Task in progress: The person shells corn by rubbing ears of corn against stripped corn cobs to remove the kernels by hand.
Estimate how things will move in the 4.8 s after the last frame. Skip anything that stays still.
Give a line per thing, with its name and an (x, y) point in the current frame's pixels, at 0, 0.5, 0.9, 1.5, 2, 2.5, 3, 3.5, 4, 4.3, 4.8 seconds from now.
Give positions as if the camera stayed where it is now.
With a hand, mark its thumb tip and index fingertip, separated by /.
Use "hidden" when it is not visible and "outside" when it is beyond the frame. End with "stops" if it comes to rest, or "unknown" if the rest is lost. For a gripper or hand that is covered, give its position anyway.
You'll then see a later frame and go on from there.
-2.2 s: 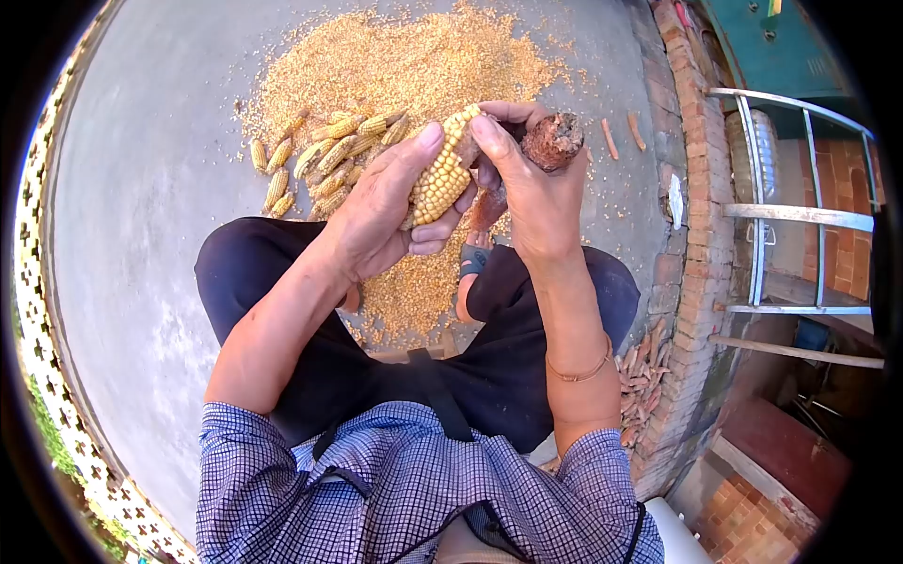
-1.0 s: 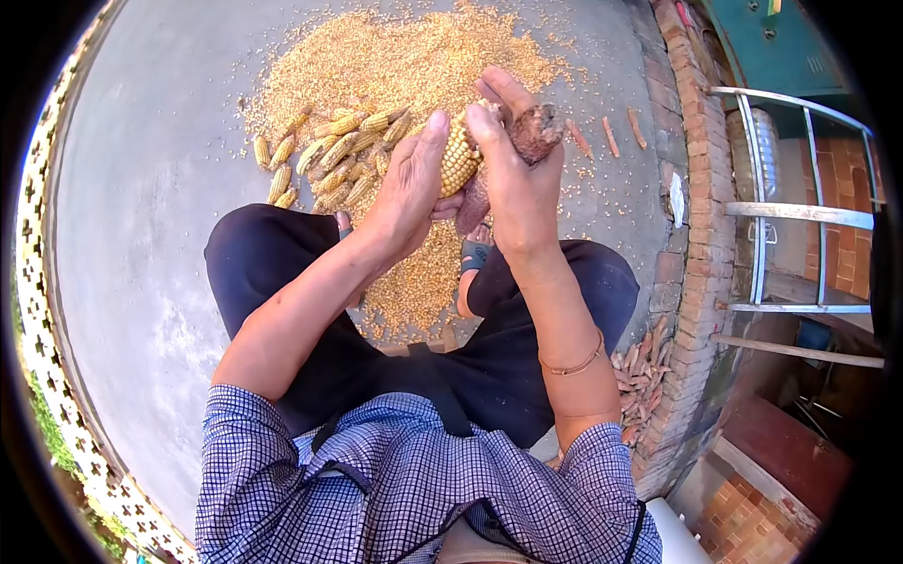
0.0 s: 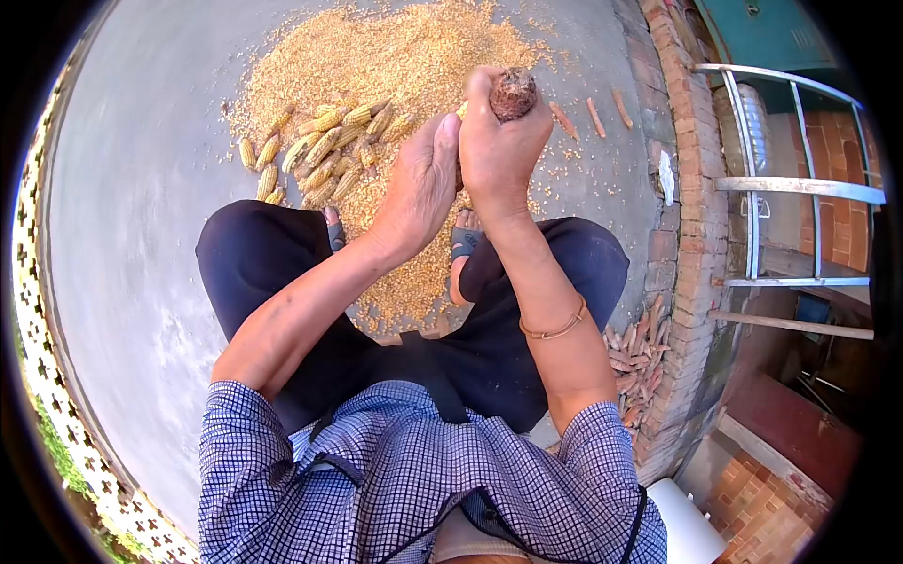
partly shelled yellow ear of corn: (461, 116) (437, 120) (463, 109) (428, 110) (438, 120) (451, 132) (457, 121) (444, 118) (438, 119) (438, 141) (441, 135)
stripped reddish-brown corn cob: (512, 96) (497, 130) (516, 104) (497, 135) (503, 138) (506, 141) (520, 136) (515, 134) (516, 125) (507, 131) (511, 136)
left hand: (457, 116)/(472, 135) (415, 89)/(455, 112) (458, 116)/(471, 105) (408, 86)/(442, 103) (418, 93)/(454, 120) (466, 134)/(477, 118) (478, 151)/(482, 111) (464, 167)/(454, 92) (464, 149)/(442, 100) (434, 106)/(460, 126) (438, 107)/(473, 129)
right hand: (476, 73)/(477, 79) (461, 78)/(472, 61) (478, 75)/(485, 77) (486, 75)/(466, 64) (494, 82)/(459, 64) (474, 86)/(457, 75) (509, 81)/(462, 62) (500, 85)/(468, 68) (475, 90)/(469, 79) (463, 90)/(461, 81) (482, 88)/(472, 82)

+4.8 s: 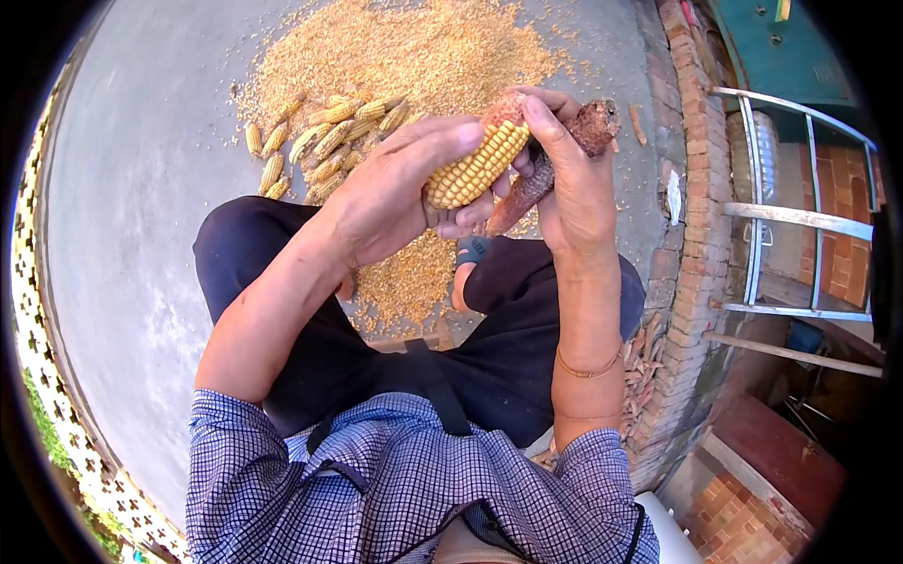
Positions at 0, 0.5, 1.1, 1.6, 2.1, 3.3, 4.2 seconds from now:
left hand: (487, 125)/(515, 149) (505, 163)/(501, 112) (443, 94)/(509, 130) (465, 143)/(506, 126) (454, 137)/(474, 119) (463, 172)/(505, 134) (461, 150)/(496, 130)
right hand: (531, 107)/(517, 97) (539, 104)/(528, 87) (539, 101)/(528, 90) (545, 106)/(522, 87) (515, 99)/(510, 84) (533, 122)/(506, 75) (514, 121)/(526, 85)

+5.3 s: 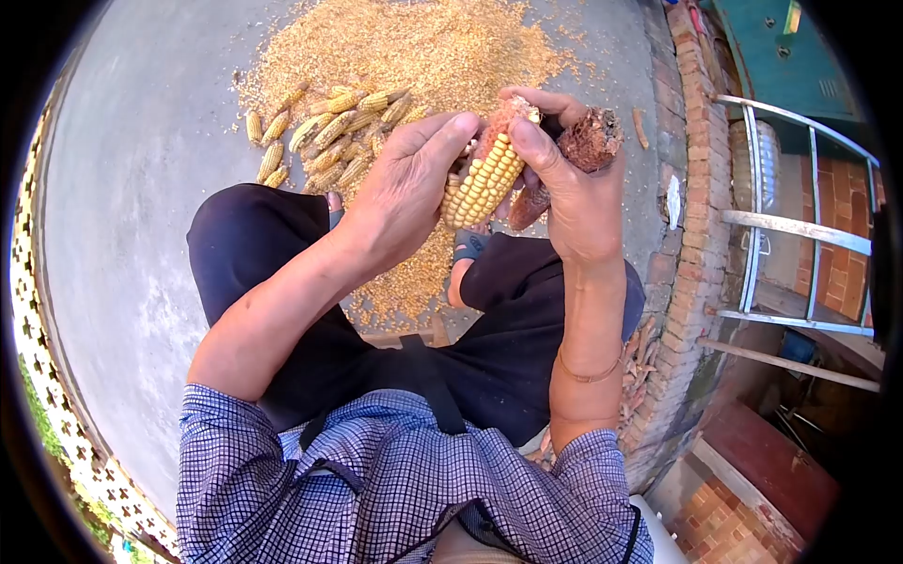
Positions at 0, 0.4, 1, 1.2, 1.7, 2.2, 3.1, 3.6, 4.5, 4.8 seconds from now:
partly shelled yellow ear of corn: (491, 165) (490, 165) (496, 160) (495, 158) (486, 151) (493, 146) (497, 124) (476, 109) stops
stripped reddish-brown corn cob: (569, 161) (583, 159) (585, 156) (584, 157) (581, 168) (575, 164) (572, 149) (516, 190) (518, 206) (521, 203)
left hand: (465, 113)/(503, 142) (460, 115)/(508, 135) (453, 116)/(500, 132) (474, 125)/(516, 148) (465, 109)/(518, 143) (455, 107)/(512, 143) (479, 59)/(513, 53) (447, 34)/(490, 31) (409, 27)/(478, 22) (411, 26)/(481, 26)
right hand: (517, 124)/(514, 98) (547, 126)/(528, 90) (554, 121)/(541, 78) (554, 121)/(536, 91) (523, 159)/(511, 96) (535, 134)/(518, 104) (484, 123)/(523, 106) (437, 174)/(492, 117) (465, 160)/(504, 105) (461, 164)/(519, 111)

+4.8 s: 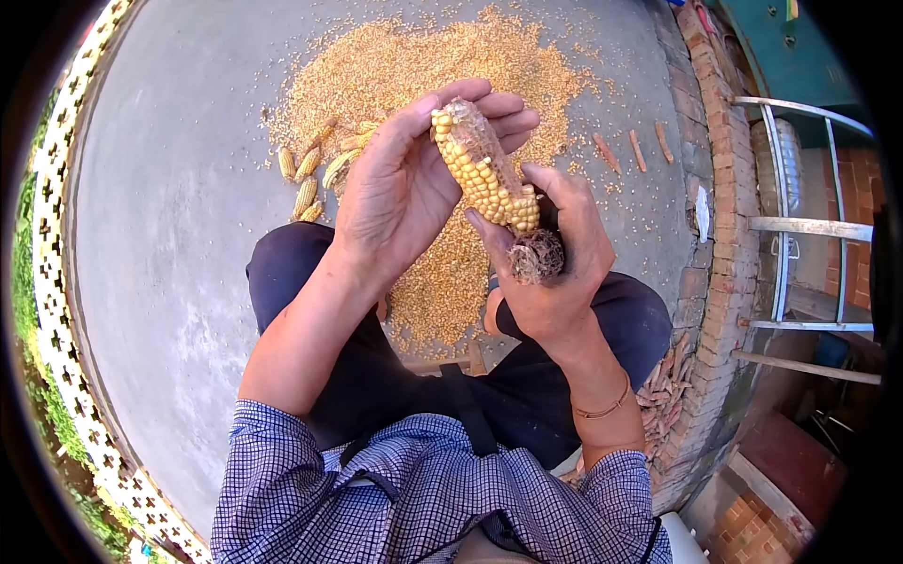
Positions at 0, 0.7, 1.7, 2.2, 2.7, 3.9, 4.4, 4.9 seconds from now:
partly shelled yellow ear of corn: (483, 168) (501, 156) (519, 152) (514, 146) (510, 141) (531, 144) (531, 187) (536, 194)
stripped reddish-brown corn cob: (536, 257) (572, 234) (599, 230) (590, 227) (573, 227) (563, 232) (606, 223) (607, 219)
left hand: (420, 94)/(487, 82) (440, 104)/(497, 95) (446, 110)/(485, 100) (447, 112)/(487, 88) (445, 113)/(487, 87) (395, 99)/(480, 103) (452, 126)/(508, 134) (507, 180)/(522, 157)
right hand: (481, 220)/(529, 170) (489, 213)/(526, 174) (523, 193)/(557, 151) (525, 195)/(555, 140) (531, 192)/(546, 138) (586, 157)/(557, 146) (566, 197)/(565, 151) (562, 186)/(557, 162)

